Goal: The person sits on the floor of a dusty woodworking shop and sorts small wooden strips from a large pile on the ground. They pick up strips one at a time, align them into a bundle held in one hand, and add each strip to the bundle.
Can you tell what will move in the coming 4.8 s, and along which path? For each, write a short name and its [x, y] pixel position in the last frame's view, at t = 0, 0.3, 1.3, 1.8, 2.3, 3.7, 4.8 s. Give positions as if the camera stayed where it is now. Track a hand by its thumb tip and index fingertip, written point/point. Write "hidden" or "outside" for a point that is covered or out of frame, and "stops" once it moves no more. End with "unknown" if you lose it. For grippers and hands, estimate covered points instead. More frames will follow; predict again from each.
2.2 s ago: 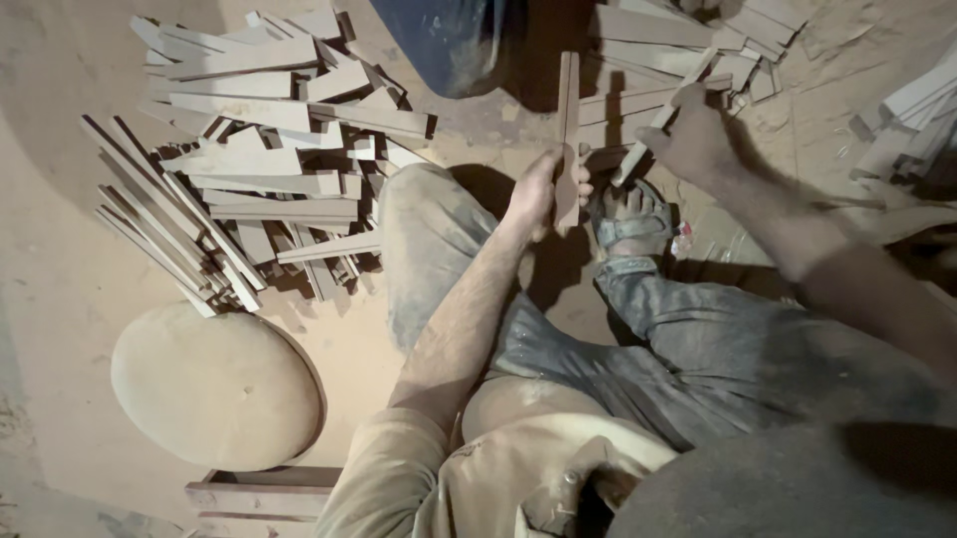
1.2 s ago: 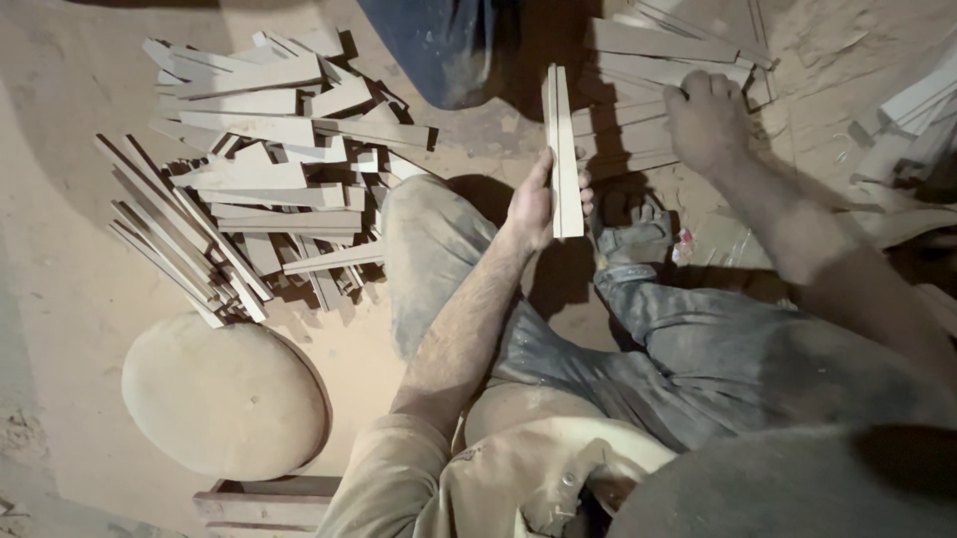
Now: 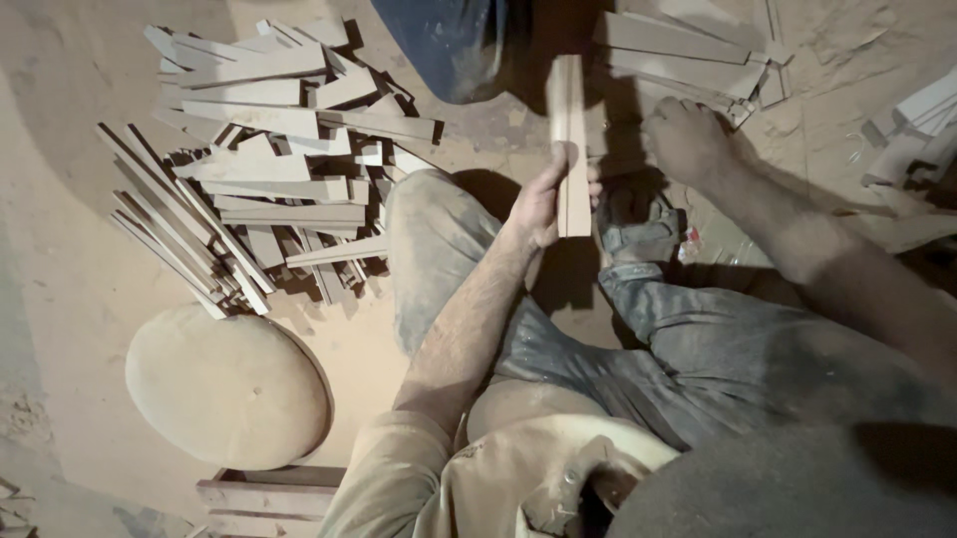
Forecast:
bundle of tapered wooden strips: [570, 146] [546, 153] [570, 156] [575, 150] [582, 152] [616, 154] [594, 164]
tapered wooden strip: hidden hidden hidden [679, 129] [591, 157] hidden hidden
left hand: [556, 145]/[594, 164] [536, 135]/[563, 141] [563, 161]/[583, 167] [569, 150]/[586, 154] [566, 162]/[600, 165] [623, 170]/[649, 162] [593, 174]/[613, 178]
right hand: [647, 148]/[646, 131] [655, 147]/[652, 141] [664, 167]/[660, 150] [720, 95]/[713, 99] [628, 158]/[619, 156] [644, 137]/[675, 65] [730, 122]/[719, 116]

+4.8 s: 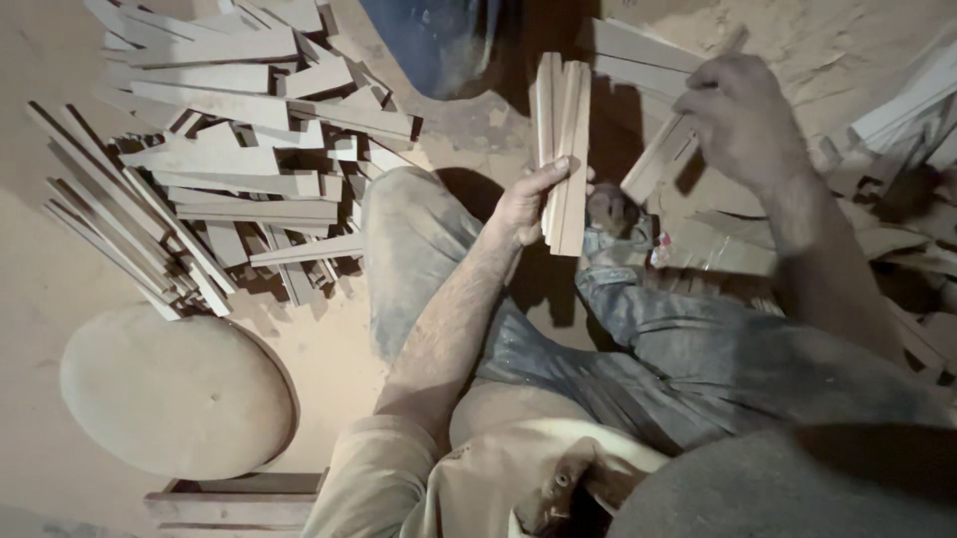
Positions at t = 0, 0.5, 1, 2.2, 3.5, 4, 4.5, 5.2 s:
bundle of tapered wooden strips: [564, 152] [561, 163] [549, 160] [568, 152] [545, 184] [73, 146] [207, 172] [207, 172]
bundle of tapered wooden strips: hidden hidden hidden hidden hidden hidden [596, 213] [558, 153]
tapered wooden strip: [680, 123] [573, 173] hidden hidden hidden hidden hidden hidden
tapered wooden strip: hidden hidden [646, 63] [651, 112] [572, 187] hidden hidden hidden
left hand: [564, 163]/[582, 166] [550, 181]/[575, 172] [549, 188]/[570, 173] [567, 176]/[589, 165] [545, 204]/[564, 188] [153, 183]/[69, 170] [474, 214]/[459, 185] [540, 132]/[582, 127]
right hand: [694, 117]/[684, 110] [637, 130]/[630, 114] [650, 104]/[658, 85] [668, 104]/[656, 89] [602, 181]/[567, 176] [675, 124]/[660, 108] [657, 169]/[613, 157] [656, 108]/[669, 84]

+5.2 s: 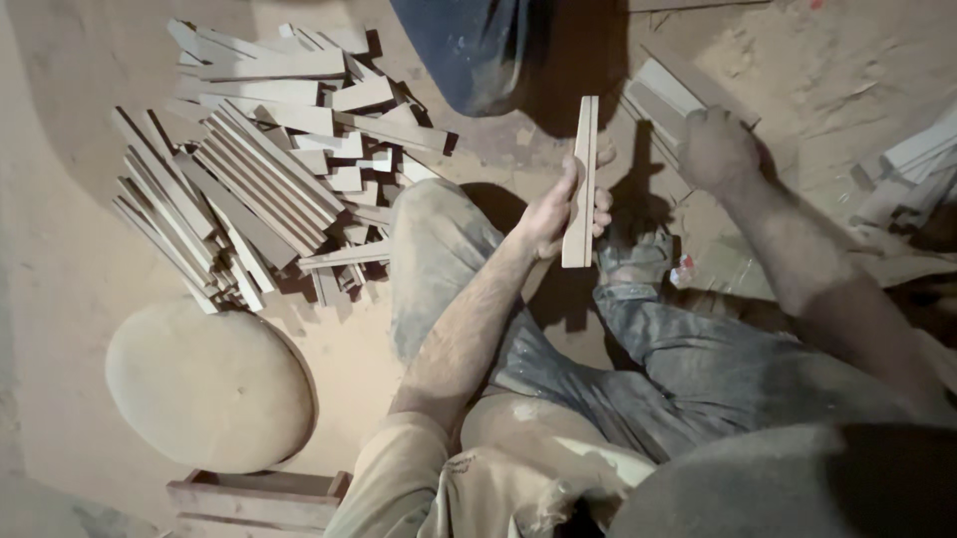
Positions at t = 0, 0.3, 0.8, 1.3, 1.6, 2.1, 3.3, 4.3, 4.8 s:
tapered wooden strip: [676, 102] [658, 125] [597, 183] [584, 181] hidden hidden hidden hidden hidden
tapered wooden strip: hidden hidden hidden [652, 125] [649, 123] [666, 134] [596, 178] hidden hidden
left hand: [565, 161]/[606, 160] [569, 158]/[601, 164] [575, 161]/[617, 170] [555, 153]/[601, 164] [558, 150]/[599, 159] [567, 152]/[601, 160] [577, 153]/[609, 164] [595, 172]/[616, 176] [598, 167]/[615, 171]
right hand: [682, 145]/[697, 123] [673, 145]/[665, 138] [611, 192]/[617, 181] [642, 180]/[670, 153] [650, 177]/[658, 149] [676, 145]/[678, 130] [685, 155]/[692, 150] [660, 140]/[661, 128] [716, 128]/[737, 101]

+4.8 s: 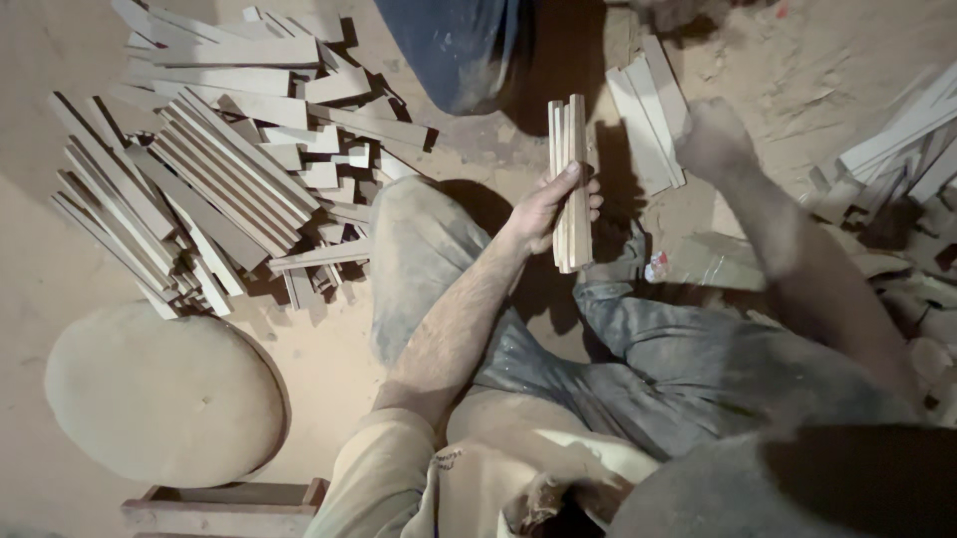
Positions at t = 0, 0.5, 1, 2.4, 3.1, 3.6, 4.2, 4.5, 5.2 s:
bundle of tapered wooden strips: [570, 184] [568, 181] [574, 176] [565, 182] [568, 178] [575, 205] [562, 192] [563, 185] [572, 178]
tapered wooden strip: [668, 93] [644, 107] [586, 166] [577, 181] hidden hidden hidden hidden hidden
tapered wooden strip: hidden hidden hidden [641, 119] [661, 140] [610, 232] [574, 193] hidden hidden
tapered wooden strip: hidden hidden hidden [621, 123] [621, 123] [621, 123] [613, 124] [636, 121] [599, 168]
left hand: [571, 167]/[587, 171] [568, 163]/[586, 169] [563, 160]/[586, 164] [561, 165]/[582, 162] [565, 160]/[586, 160] [579, 189]/[598, 195] [560, 187]/[582, 181] [562, 182]/[578, 172] [563, 173]/[581, 161]
right hand: [680, 132]/[699, 107] [640, 158]/[653, 136] [598, 214]/[608, 181] [644, 153]/[664, 142] [644, 138]/[646, 121] [660, 187]/[623, 189] [611, 171]/[637, 154] [641, 147]/[642, 137] [606, 200]/[606, 195]

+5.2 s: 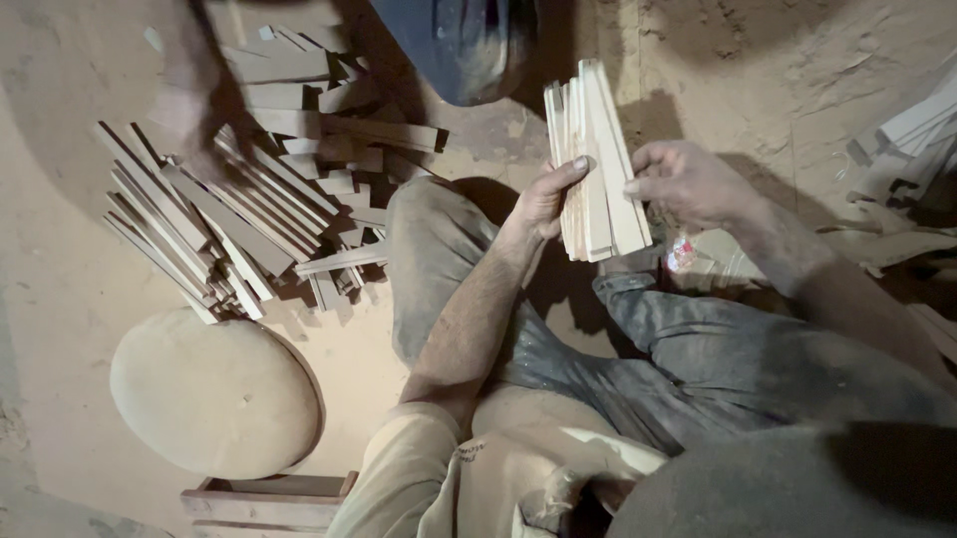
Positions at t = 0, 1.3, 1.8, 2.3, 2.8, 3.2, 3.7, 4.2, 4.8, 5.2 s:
bundle of tapered wooden strips: [592, 167] [584, 157] [588, 166] [601, 174] [612, 155] [614, 135] [833, 61] outside outside outside
left hand: [583, 163]/[601, 149] [592, 144]/[612, 136] [611, 134]/[621, 117] [585, 137]/[593, 90] [596, 111]/[587, 72] [578, 114]/[594, 89] [609, 142]/[626, 135] [598, 151]/[600, 143] [591, 168]/[591, 158] [595, 171]/[591, 159]
right hand: [629, 188]/[630, 182] [610, 173]/[599, 142] [606, 189]/[582, 170] [610, 196]/[594, 142] [593, 184]/[582, 142] [586, 167]/[585, 129] [768, 112]/[749, 87] outside outside outside

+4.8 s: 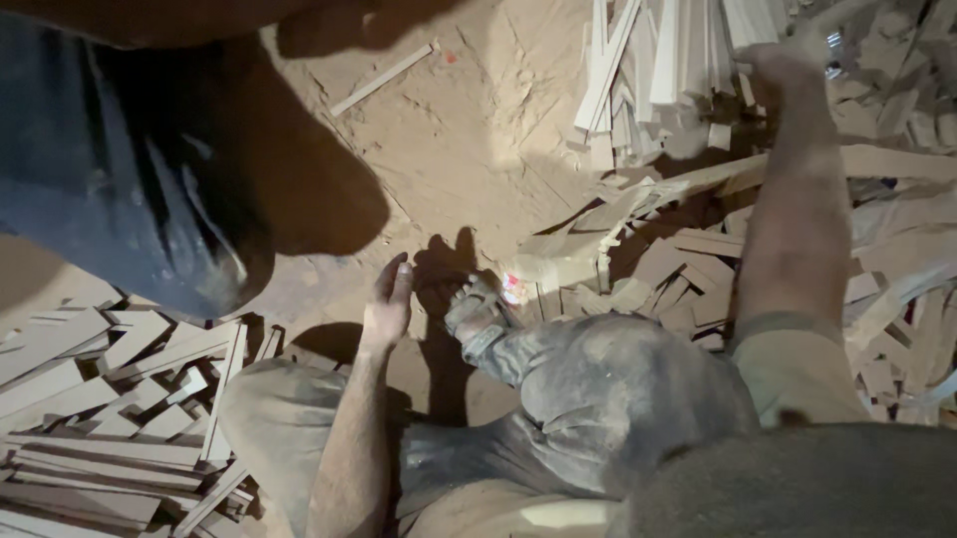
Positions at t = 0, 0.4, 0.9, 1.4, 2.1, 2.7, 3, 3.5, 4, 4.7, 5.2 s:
tapered wooden strip: hidden hidden hidden hidden hidden [414, 159] [403, 156] [399, 180] [399, 180] [384, 173] [356, 289]
left hand: [405, 268]/[405, 256] [410, 267]/[407, 255] [416, 262]/[407, 251] [406, 295]/[393, 279] [411, 281]/[399, 269] [422, 272]/[410, 265] [414, 271]/[405, 262] [408, 279]/[401, 271] [402, 294]/[402, 287] [406, 270]/[397, 265] [385, 256]/[414, 240]
right hand: [723, 34]/[765, 30] [765, 17]/[786, 30] [715, 59]/[745, 43] [588, 39]/[594, 6] [572, 107]/[571, 86] [455, 134]/[450, 109] [452, 171]/[453, 141] [491, 129]/[497, 127] [596, 69]/[634, 20] [430, 190]/[425, 170] [408, 292]/[402, 266]

